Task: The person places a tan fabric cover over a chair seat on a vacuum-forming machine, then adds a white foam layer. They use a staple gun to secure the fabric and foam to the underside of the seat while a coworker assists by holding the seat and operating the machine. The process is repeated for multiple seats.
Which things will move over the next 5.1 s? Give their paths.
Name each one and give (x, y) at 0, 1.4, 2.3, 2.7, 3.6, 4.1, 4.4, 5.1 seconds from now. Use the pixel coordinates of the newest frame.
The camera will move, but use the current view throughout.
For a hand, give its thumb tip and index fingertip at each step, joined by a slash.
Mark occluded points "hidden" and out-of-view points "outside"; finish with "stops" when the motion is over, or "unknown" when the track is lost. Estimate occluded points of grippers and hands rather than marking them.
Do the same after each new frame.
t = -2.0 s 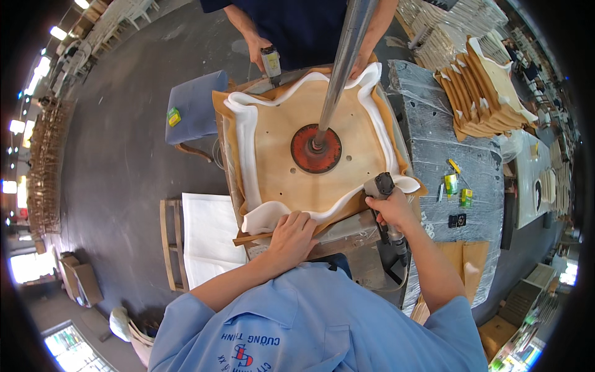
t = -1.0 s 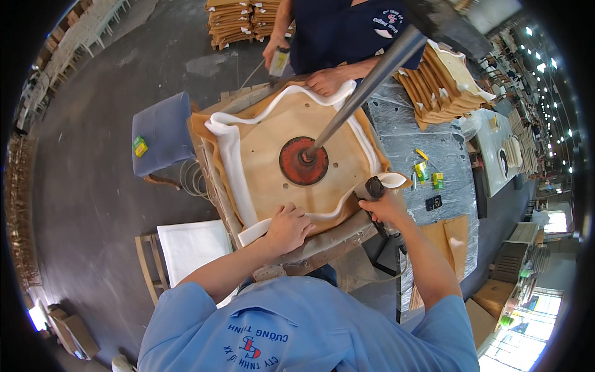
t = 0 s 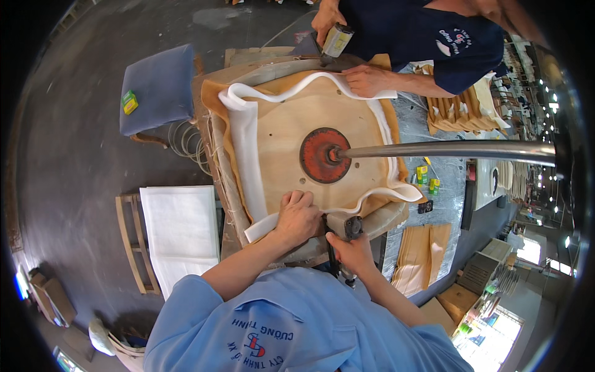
grey pneumatic staple gun: (344, 234) (382, 212) (381, 208) (382, 208) (379, 219) (374, 218) (373, 212) (372, 222)
left hand: (322, 215)/(315, 215) (357, 202)/(356, 198) (356, 203)/(353, 201) (353, 205)/(349, 200) (349, 212)/(343, 203) (349, 208)/(348, 205) (348, 209)/(345, 201) (345, 209)/(340, 206)
right hand: (327, 236)/(332, 238) (369, 217)/(371, 214) (367, 214)/(371, 211) (369, 212)/(372, 210) (364, 219)/(369, 223) (360, 221)/(364, 223) (359, 214)/(364, 215) (358, 224)/(362, 227)

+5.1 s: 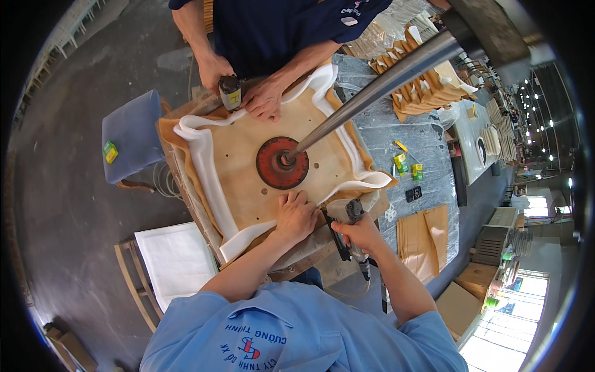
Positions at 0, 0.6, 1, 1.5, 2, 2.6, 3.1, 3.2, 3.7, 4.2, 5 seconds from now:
grey pneumatic staple gun: (347, 219) (346, 218) (339, 219) (337, 227) (339, 224) (334, 225) (330, 226) (331, 226) (328, 235) (331, 228) (332, 250)
left hand: (318, 213)/(312, 211) (312, 214)/(308, 211) (313, 214)/(308, 211) (310, 214)/(306, 208) (307, 215)/(302, 208) (305, 212)/(303, 207) (304, 210)/(303, 207) (300, 208)/(301, 205) (302, 213)/(299, 210) (298, 220)/(297, 202) (288, 227)/(287, 204)
right hand: (332, 225)/(338, 227) (330, 224)/(336, 226) (323, 224)/(331, 226) (321, 232)/(328, 234) (323, 228)/(329, 232) (317, 228)/(324, 231) (313, 231)/(320, 233) (314, 231)/(321, 233) (313, 239)/(319, 240) (313, 230)/(317, 229) (315, 251)/(324, 232)

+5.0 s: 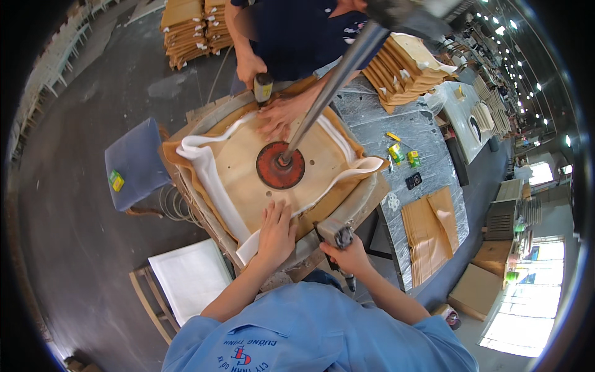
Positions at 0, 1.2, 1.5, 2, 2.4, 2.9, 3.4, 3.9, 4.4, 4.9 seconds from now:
grey pneumatic staple gun: (337, 242) (354, 252) (356, 269) (343, 262) (345, 252) (345, 250) (351, 234) (347, 228) (345, 229) (346, 222)
chair seat with tan cover and white foam: (277, 170) (286, 179) (282, 182) (283, 175) stops
left hand: (293, 227)/(289, 205) (271, 257)/(267, 256) (253, 258)/(249, 249) (274, 244)/(273, 239) (312, 239)/(308, 233) (318, 240)/(310, 235) (325, 228)/(319, 229) (324, 229)/(321, 229) (315, 237)/(308, 233) (294, 246)/(287, 241)
right hand: (322, 244)/(327, 226) (344, 258)/(347, 237) (345, 280)/(344, 254) (330, 264)/(332, 257) (332, 255)/(335, 248) (333, 255)/(338, 238) (339, 239)/(341, 237) (336, 234)/(340, 235) (331, 231)/(337, 233) (329, 227)/(337, 225)

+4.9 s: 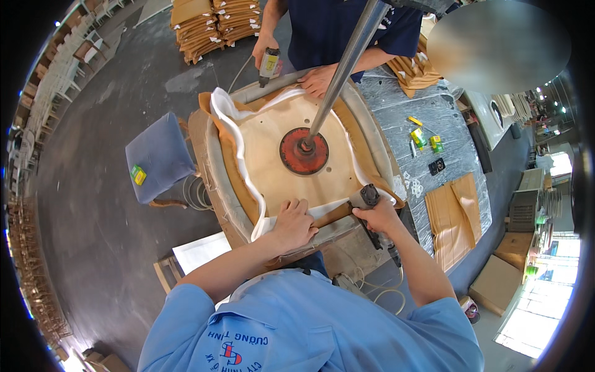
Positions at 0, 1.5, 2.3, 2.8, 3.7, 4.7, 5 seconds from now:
grey pneumatic staple gun: (368, 206) (340, 228) (372, 214) (370, 209) (361, 211) (354, 213) (351, 217)
left hand: (315, 231)/(308, 225) (317, 219)/(312, 217) (347, 209)/(345, 207) (344, 209)/(340, 206) (337, 211)/(333, 205) (328, 214)/(328, 193) (327, 212)/(327, 186)
right hand: (351, 210)/(360, 209) (326, 228)/(330, 227) (357, 217)/(361, 218) (355, 211)/(360, 209) (346, 213)/(353, 213) (340, 217)/(349, 223) (337, 222)/(345, 223)

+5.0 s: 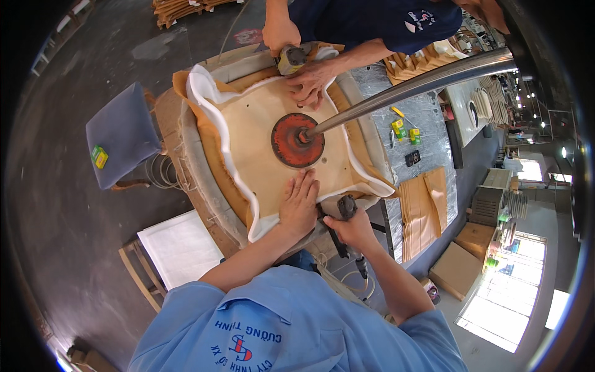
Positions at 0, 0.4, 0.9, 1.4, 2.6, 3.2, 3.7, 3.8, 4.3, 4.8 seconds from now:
grey pneumatic staple gun: (341, 215) (341, 218) (351, 246) (364, 262) (388, 231) (380, 260) (414, 209) (415, 200) (407, 176) (402, 171)
square seat mold on wooden turntable: (283, 154) (283, 154) (283, 154) (282, 154) (283, 153) (304, 150) stops
left hand: (314, 206)/(316, 179) (307, 212)/(310, 177) (317, 238)/(320, 206) (308, 239)/(314, 217) (292, 228)/(293, 217) (290, 229)/(295, 219) (315, 240)/(313, 224) (315, 242)/(312, 226) (322, 250)/(310, 236) (340, 246)/(329, 227)
right hand: (327, 219)/(334, 220) (326, 221)/(332, 222) (331, 244)/(341, 224) (344, 256)/(350, 250) (368, 225)/(371, 223) (364, 249)/(367, 250) (398, 208)/(399, 206) (400, 200)/(400, 198) (390, 176)/(390, 173) (387, 170)/(385, 169)

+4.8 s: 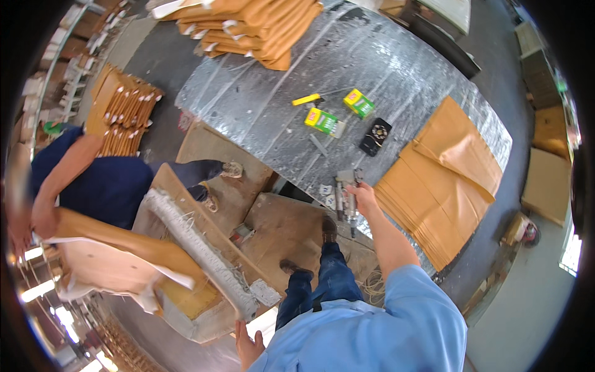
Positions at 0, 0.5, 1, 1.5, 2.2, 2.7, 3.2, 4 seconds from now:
square seat mold on wooden turntable: (197, 265) (193, 263) (191, 270) (180, 277) stops
tan fabric sheet: (444, 179) (444, 179) (436, 168) (434, 176) (437, 187) hidden hidden (310, 362)
left hand: (257, 332)/(240, 320) (258, 304)/(237, 288) (256, 310)/(236, 296) (266, 303)/(248, 288) (269, 300)/(258, 287) (258, 307)/(241, 294) (247, 321)/(227, 310) (245, 326)/(226, 318)
right hand: (344, 185)/(346, 181) (345, 184)/(350, 184) (398, 153)/(401, 148) (408, 173)/(411, 172) (496, 215)/(498, 211) unknown

